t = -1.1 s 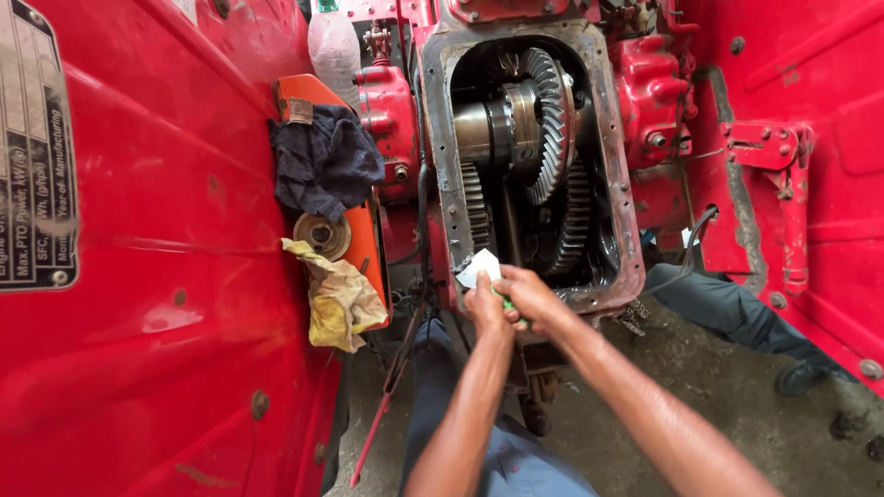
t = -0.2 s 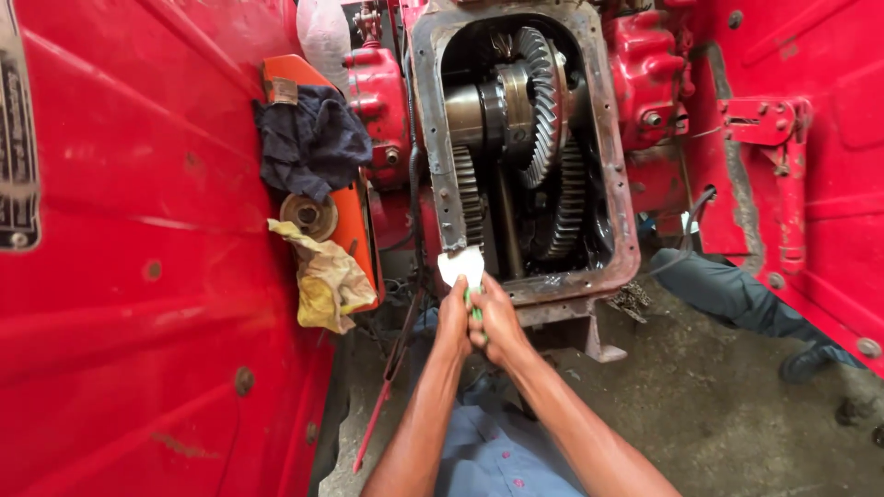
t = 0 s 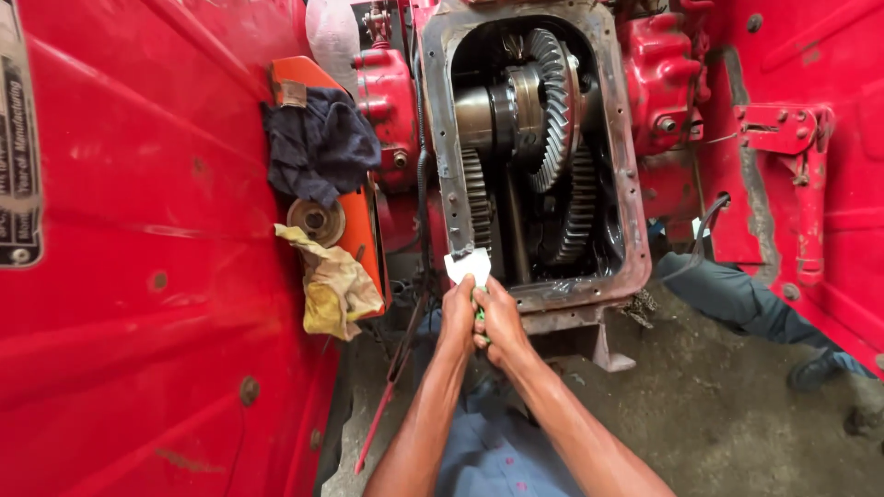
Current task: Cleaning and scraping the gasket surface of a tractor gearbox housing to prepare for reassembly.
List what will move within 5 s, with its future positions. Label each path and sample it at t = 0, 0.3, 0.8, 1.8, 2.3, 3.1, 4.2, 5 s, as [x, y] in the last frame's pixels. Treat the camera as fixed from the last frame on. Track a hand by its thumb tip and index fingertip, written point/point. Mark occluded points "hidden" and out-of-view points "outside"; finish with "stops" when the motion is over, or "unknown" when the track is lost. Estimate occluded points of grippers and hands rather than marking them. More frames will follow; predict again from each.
green-handled metal scraper: [475, 287] [473, 291] [483, 298] [468, 304] [464, 305] [479, 292] [481, 268] [485, 264]
left hand: [467, 277]/[476, 297] [467, 278]/[472, 295] [470, 286]/[482, 301] [463, 293]/[480, 305] [457, 285]/[488, 282] [466, 279]/[502, 279] [441, 274]/[437, 249] [443, 226]/[432, 223]
right hand: [479, 292]/[469, 279] [474, 290]/[471, 287] [481, 296]/[473, 293] [472, 327]/[476, 298] [464, 327]/[465, 312] [480, 308]/[474, 284] [485, 281]/[485, 263] [488, 281]/[486, 262]

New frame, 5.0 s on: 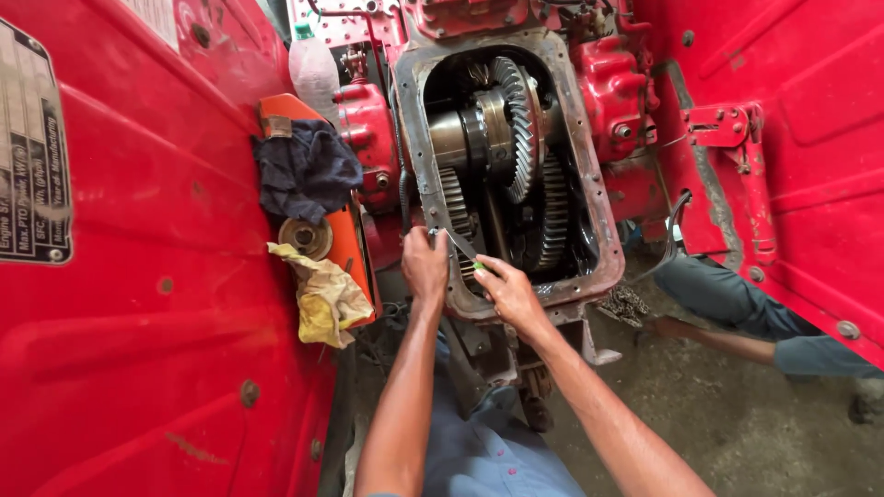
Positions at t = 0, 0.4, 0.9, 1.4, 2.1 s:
green-handled metal scraper: [474, 260] [495, 285] [510, 313] [493, 263] [491, 266]
left hand: [431, 230]/[421, 229] [398, 265]/[397, 274] [442, 269]/[422, 269] [447, 227]/[439, 235] [422, 261]/[424, 253]
right hand: [478, 274]/[475, 259] [501, 300]/[496, 281] [517, 333]/[510, 309] [497, 280]/[492, 265] [491, 277]/[484, 269]

